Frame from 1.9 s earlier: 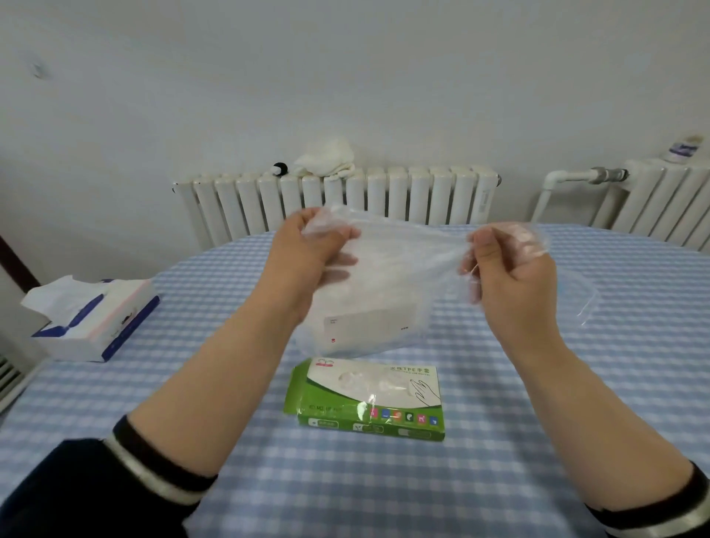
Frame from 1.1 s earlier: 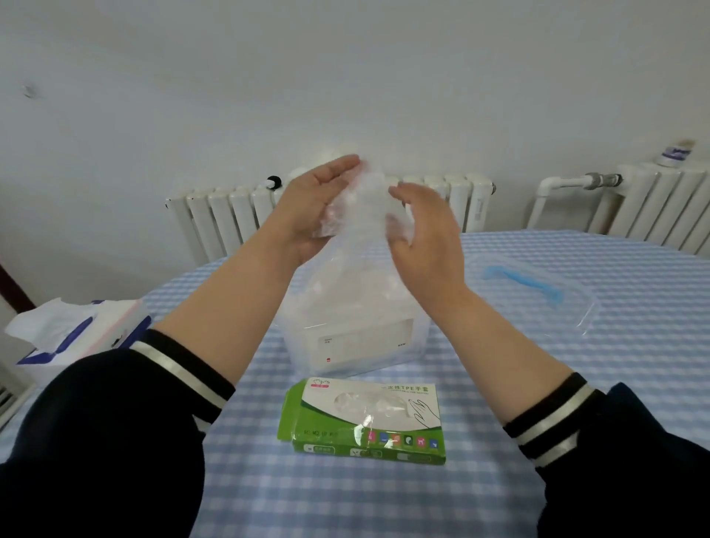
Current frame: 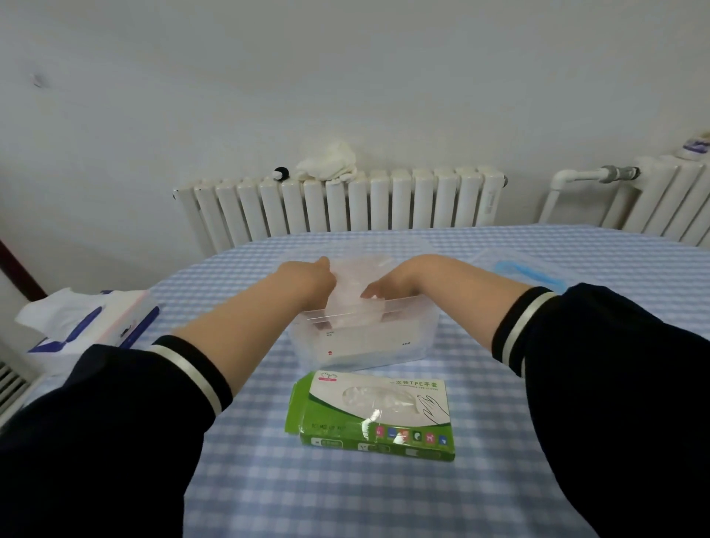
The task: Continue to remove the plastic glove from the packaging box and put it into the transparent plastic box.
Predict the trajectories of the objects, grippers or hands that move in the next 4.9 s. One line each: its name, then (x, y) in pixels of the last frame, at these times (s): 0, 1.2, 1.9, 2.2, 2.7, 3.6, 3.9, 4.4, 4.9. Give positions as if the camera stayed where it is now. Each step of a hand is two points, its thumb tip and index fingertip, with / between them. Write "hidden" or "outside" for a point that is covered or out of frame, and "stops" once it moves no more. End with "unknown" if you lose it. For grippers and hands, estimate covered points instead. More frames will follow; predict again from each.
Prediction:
green glove packaging box: (373, 415) (383, 426) (381, 421) (376, 423) stops
clear plastic glove: hidden hidden (396, 340) (418, 322) (430, 377) (407, 318) (373, 292) (359, 280) (348, 286)
left hand: (315, 300)/(321, 284) (393, 390)/(380, 350) (398, 409)/(365, 357) (395, 378)/(371, 326) (436, 295)/(425, 259) (387, 294)/(387, 250) (348, 250)/(353, 232) (309, 261)/(307, 229) (301, 262)/(321, 255)
right hand: (370, 310)/(371, 305) (371, 386)/(380, 377) (420, 280)/(419, 292) (452, 268)/(444, 295) (411, 286)/(425, 332) (406, 253)/(402, 263) (400, 296)/(407, 290) (374, 196)/(378, 198) (363, 313)/(363, 298)

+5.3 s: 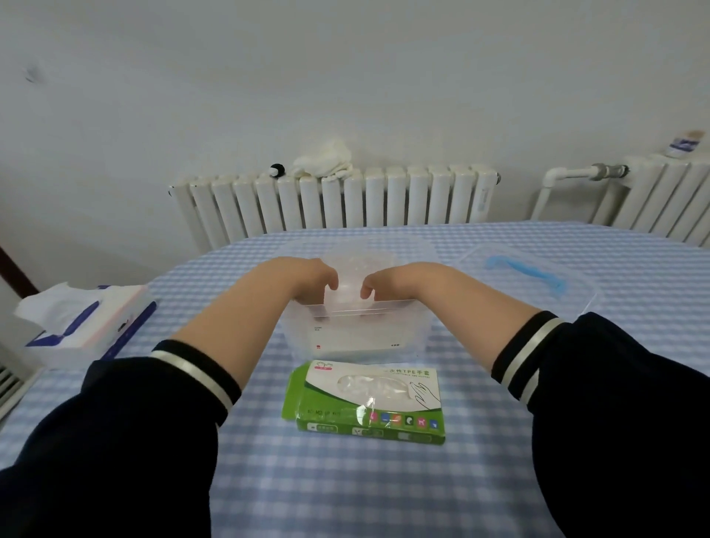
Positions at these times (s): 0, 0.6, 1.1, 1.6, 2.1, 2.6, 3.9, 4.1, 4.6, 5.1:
green glove packaging box: (367, 400) (367, 400) (375, 413) (372, 412) (379, 417) (382, 413) (380, 406) stops
clear plastic glove: hidden hidden hidden hidden (372, 373) (404, 348) (443, 284) (390, 274) (376, 265) (366, 264)
left hand: (323, 306)/(336, 281) (336, 254)/(349, 234) (378, 381)/(364, 340) (380, 394)/(367, 346) (389, 400)/(372, 372) (389, 401)/(374, 361) (415, 340)/(406, 276) (429, 296)/(405, 265) (362, 263)/(363, 269) (330, 255)/(319, 237)
right hand: (371, 294)/(367, 292) (365, 289)/(360, 288) (362, 380)/(361, 361) (365, 380)/(375, 379) (375, 328)/(375, 341) (442, 259)/(438, 272) (445, 248)/(429, 253) (461, 255)/(400, 235) (394, 270)/(420, 207) (410, 216)/(415, 197)

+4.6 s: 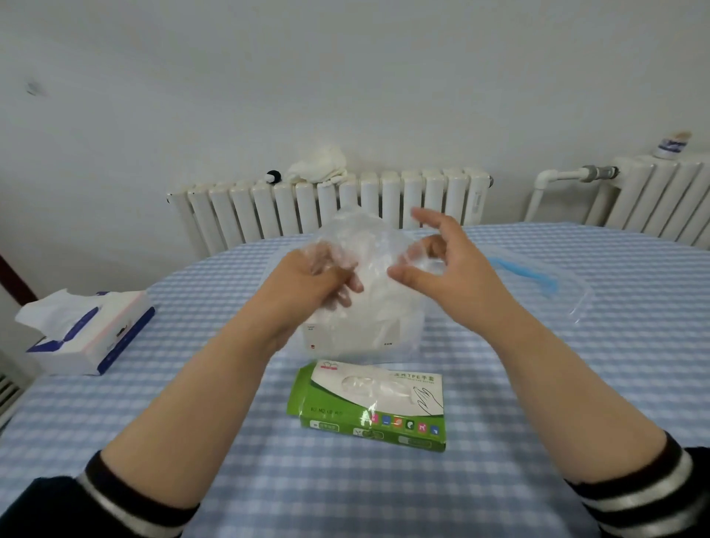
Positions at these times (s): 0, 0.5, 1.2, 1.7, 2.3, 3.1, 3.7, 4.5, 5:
clear plastic glove: (366, 266) (358, 266) (345, 283) (340, 288) hidden hidden hidden hidden hidden
clear plastic glove: hidden hidden hidden hidden hidden hidden hidden (358, 382) (369, 371)
left hand: (352, 264)/(354, 270) (324, 258)/(313, 241) (316, 268)/(321, 271) (316, 307)/(307, 278) (294, 271)/(318, 265) (379, 404)/(361, 361) (377, 407)/(364, 373) (377, 414)/(357, 378) (383, 420)/(358, 372)
right hand: (383, 270)/(407, 210) (400, 218)/(405, 200) (324, 256)/(341, 276) (370, 323)/(357, 284) (372, 260)/(369, 264) (355, 374)/(365, 368) (354, 375)/(356, 366) (349, 356)/(358, 357) (365, 322)/(369, 333)

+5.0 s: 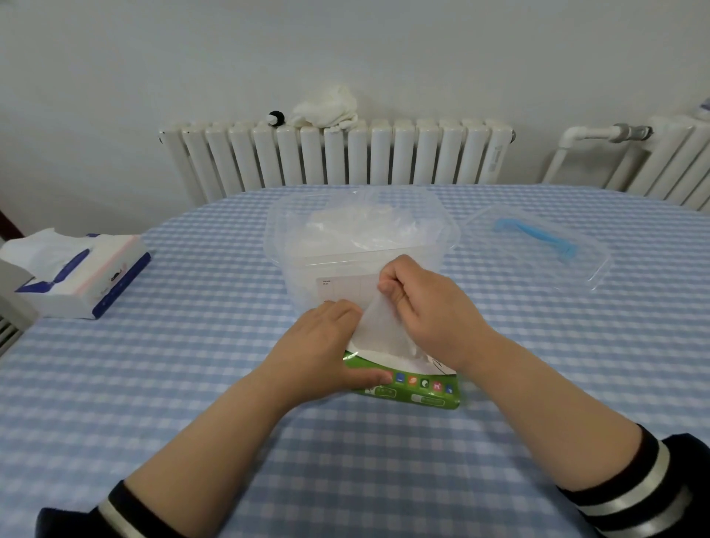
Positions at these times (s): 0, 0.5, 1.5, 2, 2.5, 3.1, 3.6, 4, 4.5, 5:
clear plastic glove: (383, 327) (423, 276) (402, 277) (391, 211) (349, 216) (355, 245) (355, 244) hidden hidden hidden
left hand: (392, 377)/(366, 328) (367, 299)/(341, 297) (404, 155)/(413, 198) (334, 153)/(351, 129) (298, 207)/(306, 177) (320, 252)/(312, 251) (311, 265)/(311, 241) (362, 269)/(371, 261) (388, 370)/(378, 327) (386, 370)/(374, 331)
right hand: (381, 276)/(384, 288) (466, 200)/(464, 232) (421, 228)/(419, 259) (453, 185)/(464, 155) (362, 257)/(366, 203) (374, 260)/(364, 228) (386, 238)/(377, 213) (376, 314)/(372, 311) (378, 331)/(380, 330) (365, 323)/(381, 336)

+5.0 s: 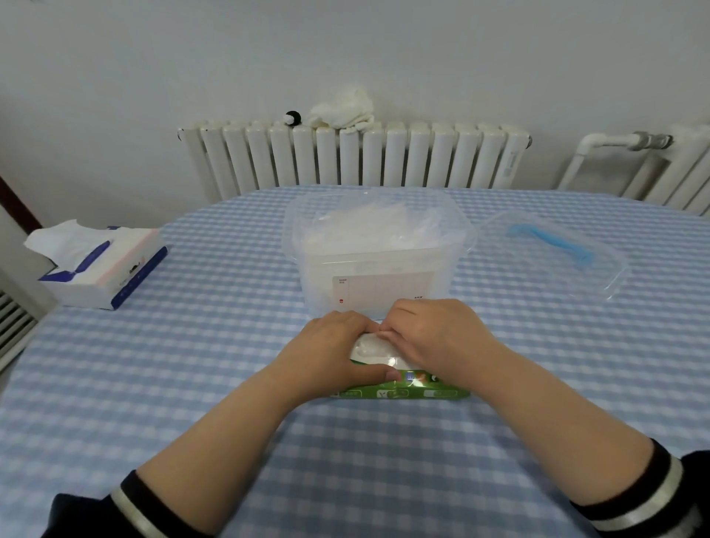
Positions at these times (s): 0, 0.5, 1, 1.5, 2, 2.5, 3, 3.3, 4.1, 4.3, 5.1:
clear plastic glove: hidden (393, 333) (401, 323) (445, 257) (472, 256) (400, 182) (370, 212) (367, 233) (375, 227) hidden hidden
left hand: (399, 371)/(387, 331) (402, 373)/(382, 339) (394, 374)/(376, 335) (399, 316)/(360, 280) (466, 224)/(467, 230) (349, 142)/(341, 126) (305, 209)/(309, 175) (312, 219)/(314, 225) (339, 209)/(348, 208) (360, 243)/(370, 232) (407, 377)/(386, 335)
right hand: (380, 323)/(394, 337) (395, 288)/(398, 299) (416, 266)/(419, 278) (497, 201)/(491, 228) (530, 175)/(463, 211) (453, 193)/(449, 191) (410, 174)/(421, 153) (386, 274)/(375, 226) (399, 209)/(395, 205) (378, 275)/(374, 276) (376, 331)/(389, 332)

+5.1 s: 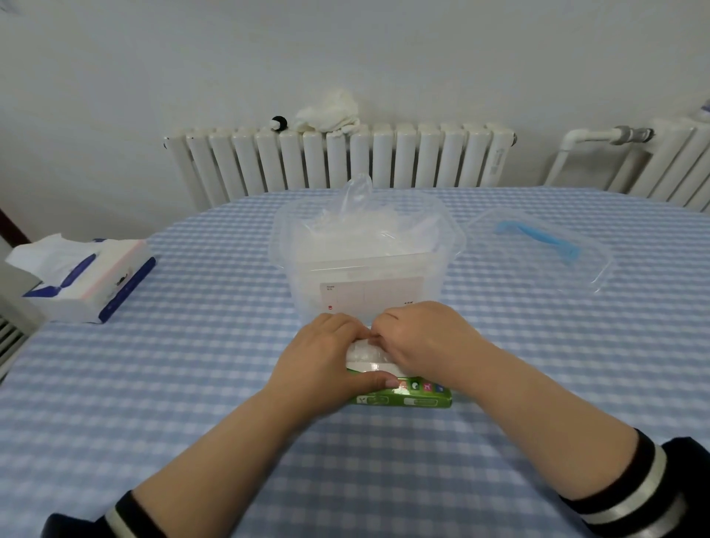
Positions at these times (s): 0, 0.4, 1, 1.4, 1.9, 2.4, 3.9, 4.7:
clear plastic glove: hidden (377, 339) (387, 323) (432, 276) (429, 283) (385, 205) (366, 246) hidden
left hand: (398, 380)/(376, 338) (403, 378)/(371, 333) (403, 383)/(368, 309) (383, 325)/(331, 283) (431, 229)/(431, 242) (329, 153)/(336, 161) (346, 277)/(360, 255) (369, 318)/(371, 310)
right hand: (367, 334)/(379, 334) (371, 301)/(377, 308) (397, 264)/(400, 277) (492, 187)/(488, 227) (478, 187)/(445, 264) (435, 194)/(437, 173) (374, 268)/(378, 248) (376, 346)/(373, 328)

